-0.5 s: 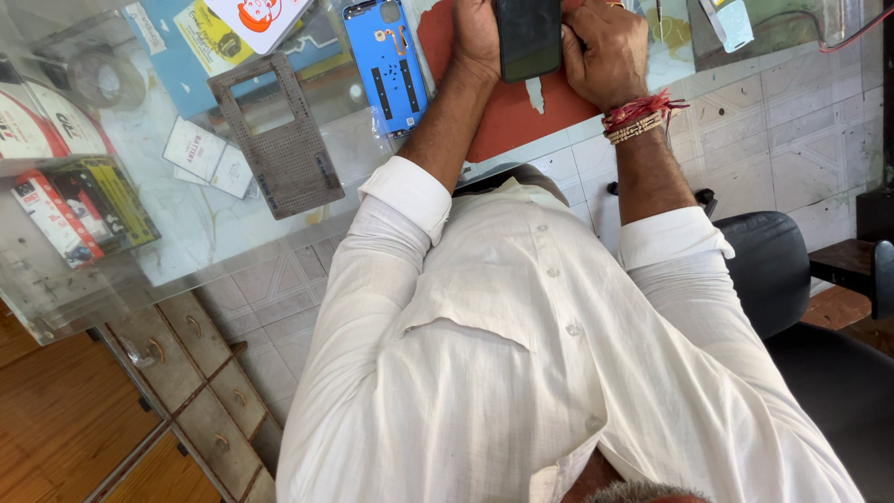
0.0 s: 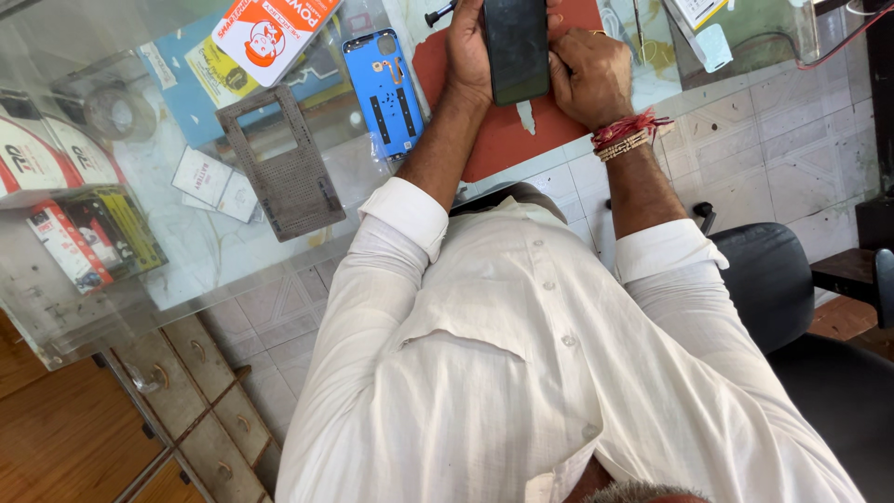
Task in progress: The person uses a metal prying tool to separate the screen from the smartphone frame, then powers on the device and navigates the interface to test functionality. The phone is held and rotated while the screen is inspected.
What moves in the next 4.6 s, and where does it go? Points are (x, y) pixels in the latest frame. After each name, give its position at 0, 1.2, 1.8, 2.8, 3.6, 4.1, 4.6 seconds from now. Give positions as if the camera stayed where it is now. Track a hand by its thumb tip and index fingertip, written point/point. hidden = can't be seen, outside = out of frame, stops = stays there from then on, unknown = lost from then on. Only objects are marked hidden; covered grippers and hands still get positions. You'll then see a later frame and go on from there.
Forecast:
black smartphone: (515, 41) (514, 43) (512, 45) (505, 25) (507, 46) stops
left hand: outside outside/(528, 5) outside/(527, 5) outside outside stops

